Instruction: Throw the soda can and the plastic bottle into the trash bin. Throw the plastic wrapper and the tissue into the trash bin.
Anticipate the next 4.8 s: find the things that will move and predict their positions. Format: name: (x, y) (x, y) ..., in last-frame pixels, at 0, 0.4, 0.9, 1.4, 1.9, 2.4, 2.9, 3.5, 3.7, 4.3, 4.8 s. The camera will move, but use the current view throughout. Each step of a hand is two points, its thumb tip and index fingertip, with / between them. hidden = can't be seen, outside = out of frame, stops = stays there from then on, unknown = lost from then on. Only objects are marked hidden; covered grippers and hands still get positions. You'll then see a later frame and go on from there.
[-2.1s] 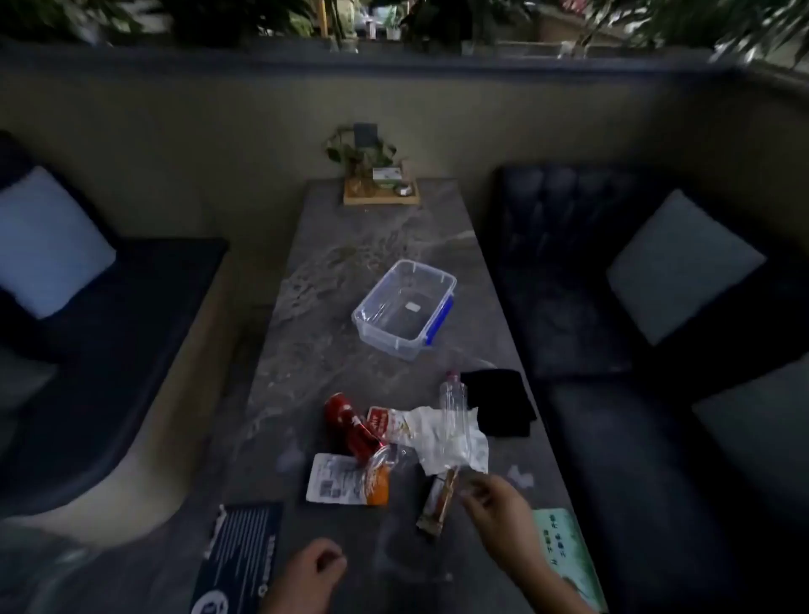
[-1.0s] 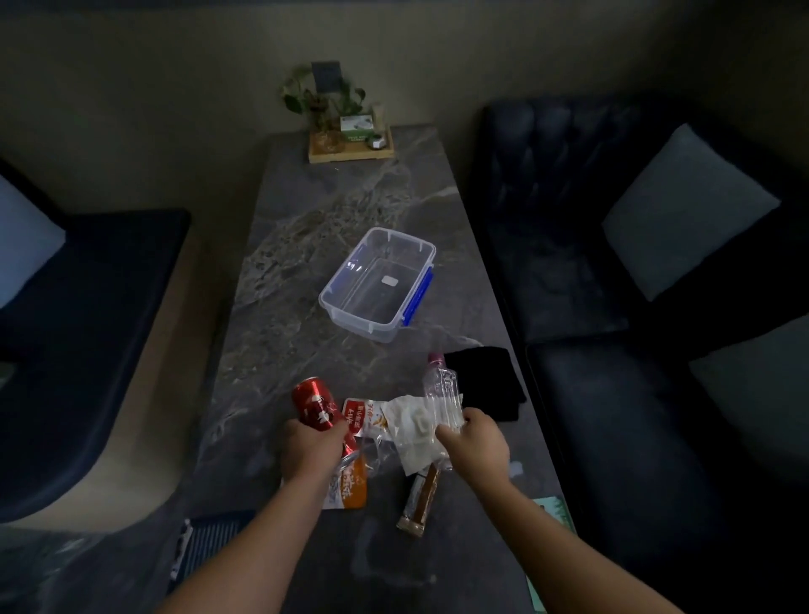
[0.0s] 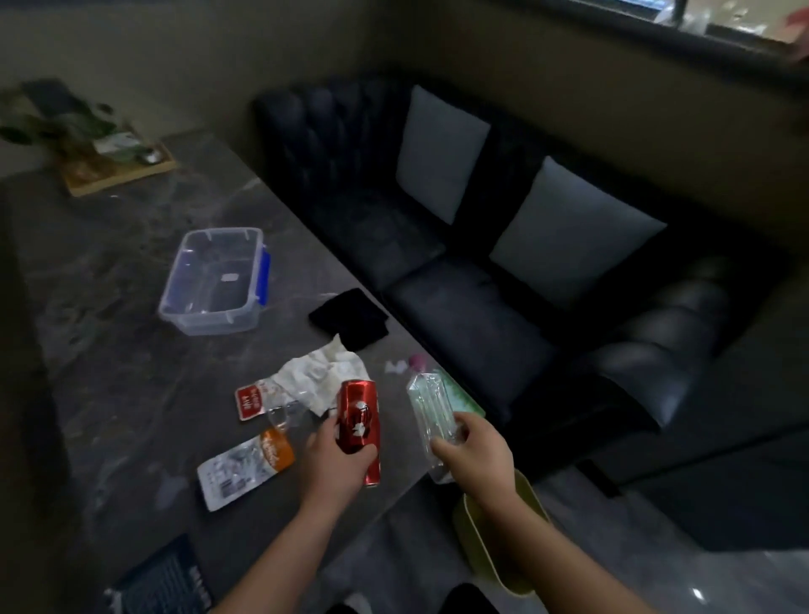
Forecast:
red soda can: (360, 428) (507, 462) (573, 509) (538, 508) (531, 515) (541, 507) stops
clear plastic bottle: (432, 417) (554, 461) (590, 517) (551, 540) (527, 547) (514, 544) hidden hidden hidden hidden hidden
left hand: (373, 447)/(353, 418) (489, 482)/(465, 442) (546, 544)/(521, 523) (514, 532)/(499, 523) (505, 535)/(499, 524) (507, 546)/(501, 530) (511, 541)/(501, 527) (524, 575)/(502, 550) (502, 597)/(473, 568) (359, 571)/(342, 549) (321, 470)/(300, 451)
right hand: (430, 440)/(445, 438) (548, 486)/(556, 488) (587, 538)/(594, 540) (545, 531)/(560, 561) (526, 539)/(531, 557) (525, 556)/(529, 550) (529, 551)/(532, 540) (554, 548)/(555, 526) (540, 563)/(538, 542) (422, 532)/(424, 522) (372, 429)/(370, 421)

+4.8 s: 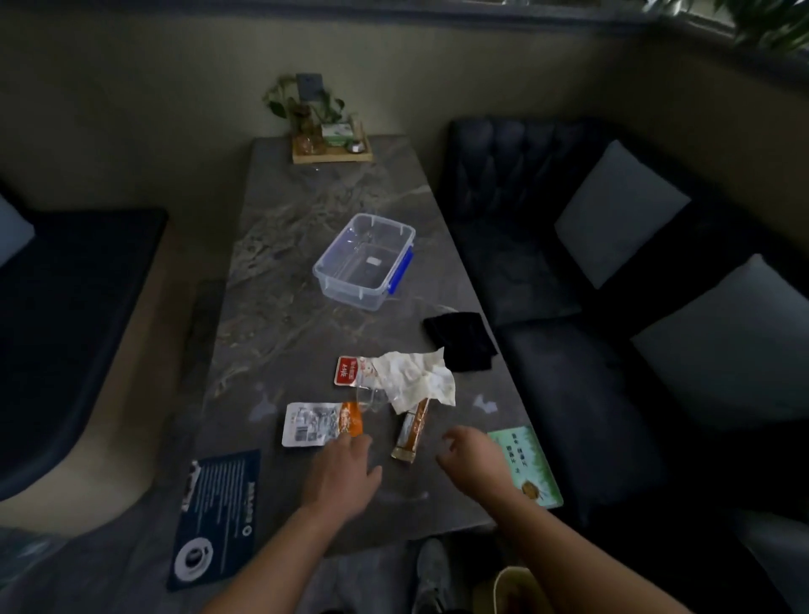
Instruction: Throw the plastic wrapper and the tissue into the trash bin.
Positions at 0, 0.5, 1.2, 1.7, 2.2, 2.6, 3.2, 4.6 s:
clear plastic wrapper: (370, 399) (374, 393) (378, 388) (393, 389) (445, 464) (556, 572) outside hidden
white tissue: (415, 379) (415, 379) (412, 369) (438, 383) (501, 500) outside outside outside
left hand: (380, 462)/(369, 434) (382, 386)/(375, 396) (367, 377)/(371, 378) (377, 382)/(380, 385) (430, 460)/(429, 465) (550, 562)/(548, 568) outside outside
right hand: (439, 450)/(440, 441) (431, 386)/(426, 362) (428, 368)/(427, 375) (452, 390)/(449, 390) (511, 523)/(503, 518) outside outside outside

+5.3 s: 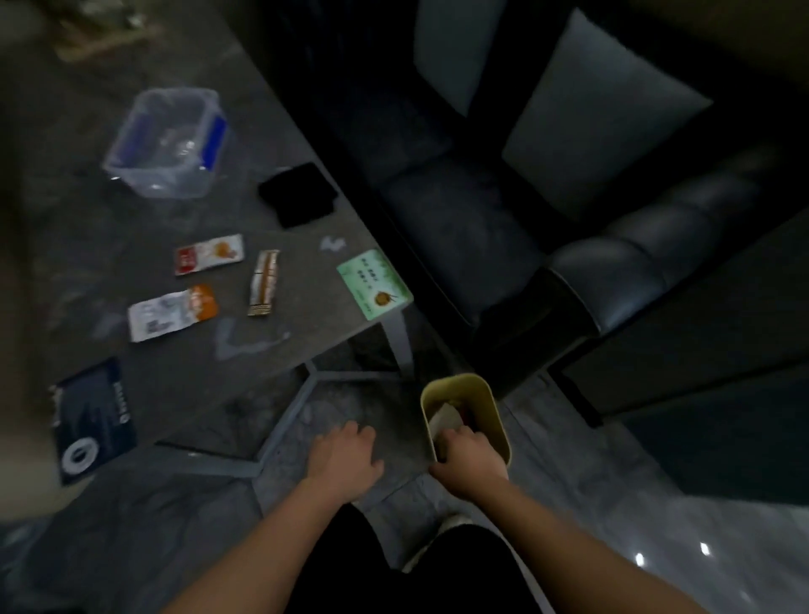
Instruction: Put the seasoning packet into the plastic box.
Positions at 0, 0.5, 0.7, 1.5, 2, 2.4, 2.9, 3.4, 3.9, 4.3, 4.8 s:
orange and white packet: (172, 311) (172, 311) (172, 311) (181, 311) (199, 320) (190, 319) (158, 221) (152, 161) (174, 174) stops
brown stick packet: (263, 282) (263, 282) (263, 282) (265, 292) (268, 299) (263, 261) (217, 184) (194, 130) (193, 143) stops
red and white seasoning packet: (209, 254) (209, 254) (209, 254) (209, 254) (209, 254) (209, 254) (209, 254) (209, 254) (209, 254) (208, 263) (222, 192)
left hand: (381, 459)/(366, 439) (267, 409)/(253, 389) (219, 391)/(210, 371) (169, 316)/(163, 291) (185, 326)/(166, 292) (159, 310)/(153, 305) (123, 212)/(116, 205) (120, 146)/(112, 142) (136, 204)/(131, 189) (179, 293)/(172, 277) (198, 258)/(185, 244)
right hand: (425, 462)/(438, 441) (320, 402)/(330, 381) (269, 372)/(283, 362) (261, 289)/(241, 281) (256, 278)/(256, 278) (249, 251)/(248, 256) (184, 163)/(195, 170) (159, 100)/(171, 112) (192, 140)/(190, 139) (208, 263)/(206, 241) (205, 171)/(206, 172)

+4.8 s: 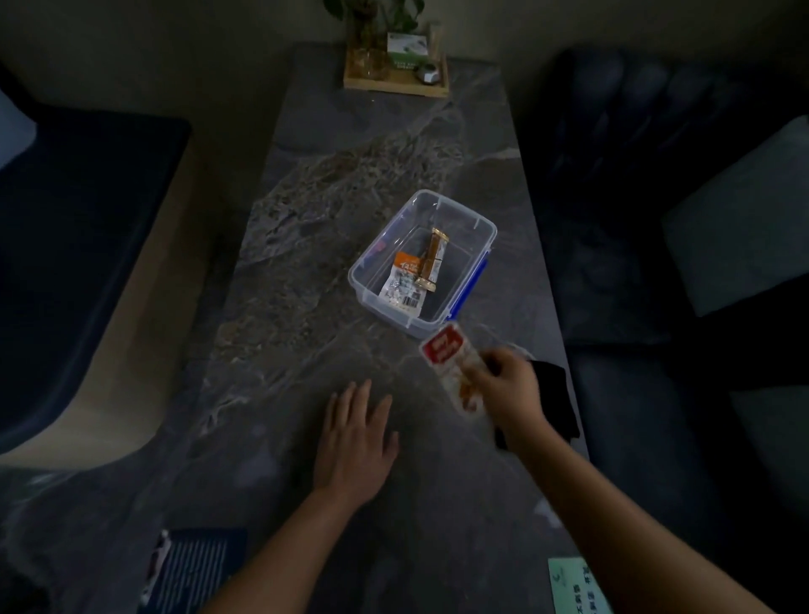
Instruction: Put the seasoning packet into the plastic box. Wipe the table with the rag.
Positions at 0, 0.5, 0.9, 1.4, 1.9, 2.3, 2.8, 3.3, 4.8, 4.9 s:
red and white seasoning packet: (456, 368) (407, 264) stops
black rag: (546, 403) (546, 403) (524, 400) (548, 424) outside outside outside (450, 519) (530, 505) (541, 465)
left hand: (390, 437)/(382, 400) (399, 439)/(387, 396) (398, 437)/(386, 397) (399, 436)/(387, 396) (331, 598)/(330, 541) (322, 596)/(326, 544) (321, 597)/(322, 547) (318, 594)/(320, 544) (418, 532)/(419, 490) (417, 532)/(418, 491)
right hand: (465, 361)/(466, 364) (471, 276)/(469, 260) (500, 411)/(527, 378) (542, 404)/(541, 383) outside/(452, 603) outside outside/(389, 567) (411, 500)/(422, 454) (497, 495)/(503, 452) (501, 441)/(517, 406)

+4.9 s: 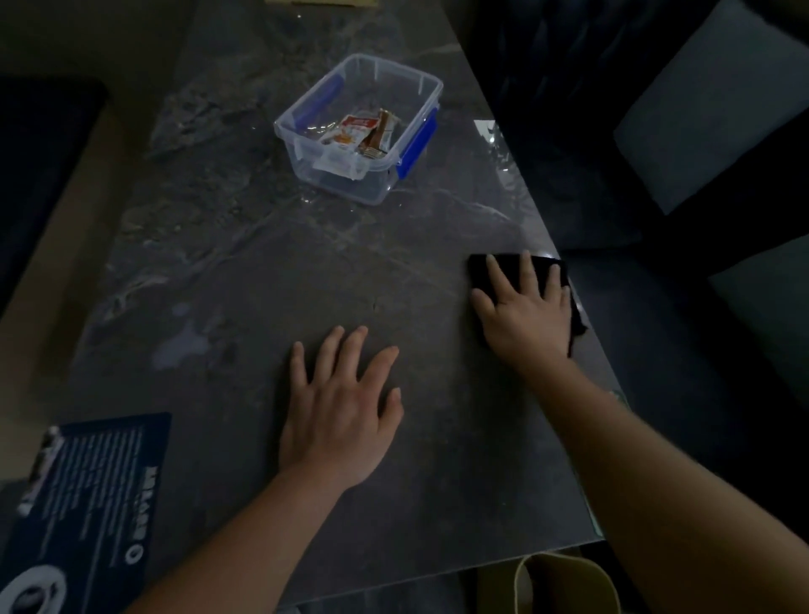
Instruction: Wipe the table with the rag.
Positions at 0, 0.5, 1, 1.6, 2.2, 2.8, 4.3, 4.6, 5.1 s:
black rag: (526, 297) (378, 354) (251, 363) (169, 313) (221, 300) (349, 374) (486, 305) (434, 417) (552, 418)
left hand: (391, 394)/(387, 354) (198, 438)/(184, 395) (171, 467)/(149, 410) (165, 472)/(144, 432) (142, 472)/(146, 439) (185, 445)/(178, 406) (295, 362)/(284, 323) (296, 366)/(285, 325) (306, 375)/(312, 338)
right hand: (477, 289)/(491, 255) (329, 387)/(331, 337) (220, 406)/(206, 360) (113, 338)/(107, 302) (189, 321)/(167, 293) (319, 412)/(299, 371) (453, 299)/(463, 271) (399, 451)/(386, 401) (512, 402)/(529, 362)

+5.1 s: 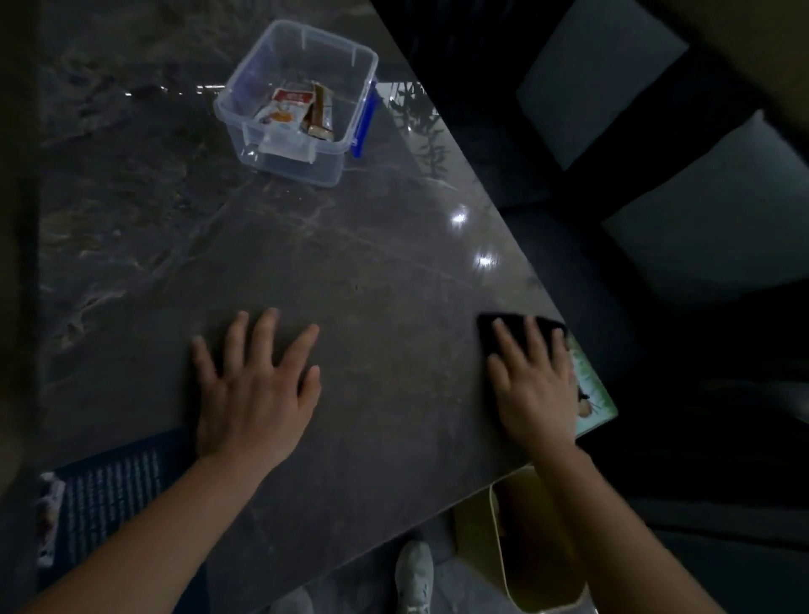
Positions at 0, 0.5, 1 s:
black rag: (526, 358) (505, 265) (455, 217)
left hand: (311, 364)/(305, 328) (374, 285)/(358, 248) (368, 286)/(350, 246)
right hand: (494, 352)/(499, 316) (469, 266)/(471, 236) (426, 229)/(417, 203)

